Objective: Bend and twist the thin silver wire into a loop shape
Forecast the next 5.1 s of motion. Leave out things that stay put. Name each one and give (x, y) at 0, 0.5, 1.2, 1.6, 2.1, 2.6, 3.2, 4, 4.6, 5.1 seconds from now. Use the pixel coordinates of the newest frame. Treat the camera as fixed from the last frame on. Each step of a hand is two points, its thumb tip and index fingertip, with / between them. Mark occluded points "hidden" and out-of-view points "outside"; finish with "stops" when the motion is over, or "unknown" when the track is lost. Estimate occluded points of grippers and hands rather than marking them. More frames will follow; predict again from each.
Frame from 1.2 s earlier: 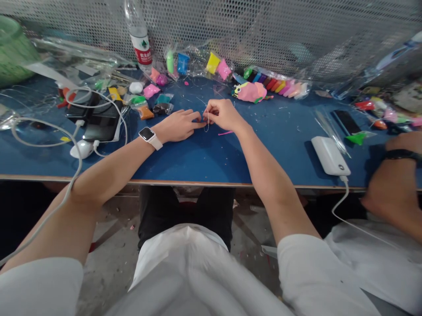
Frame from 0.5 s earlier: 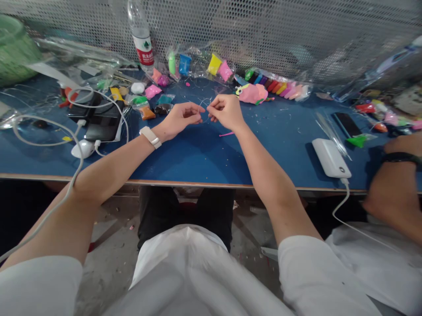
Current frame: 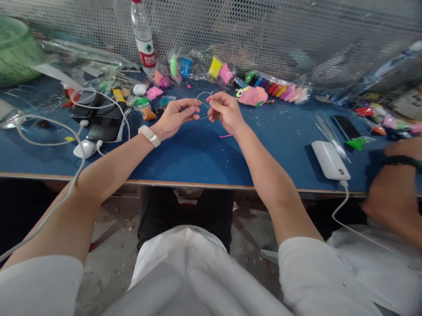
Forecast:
thin silver wire: (204, 101) (199, 114) (201, 119) (200, 125) (199, 125) (199, 125) (197, 123) (196, 124) (193, 123) (194, 121)
left hand: (200, 107)/(201, 105) (198, 98)/(198, 114) (202, 109)/(199, 124) (205, 116)/(200, 127) (204, 112)/(202, 126) (202, 114)/(199, 127) (201, 110)/(199, 122) (200, 117)/(197, 121) (196, 107)/(193, 116) (194, 104)/(192, 113)
right hand: (209, 97)/(208, 101) (201, 108)/(201, 111) (205, 97)/(205, 119) (202, 103)/(202, 126) (203, 103)/(202, 125) (203, 106)/(202, 125) (193, 106)/(199, 119) (200, 110)/(199, 118) (196, 107)/(197, 117) (195, 115)/(198, 115)

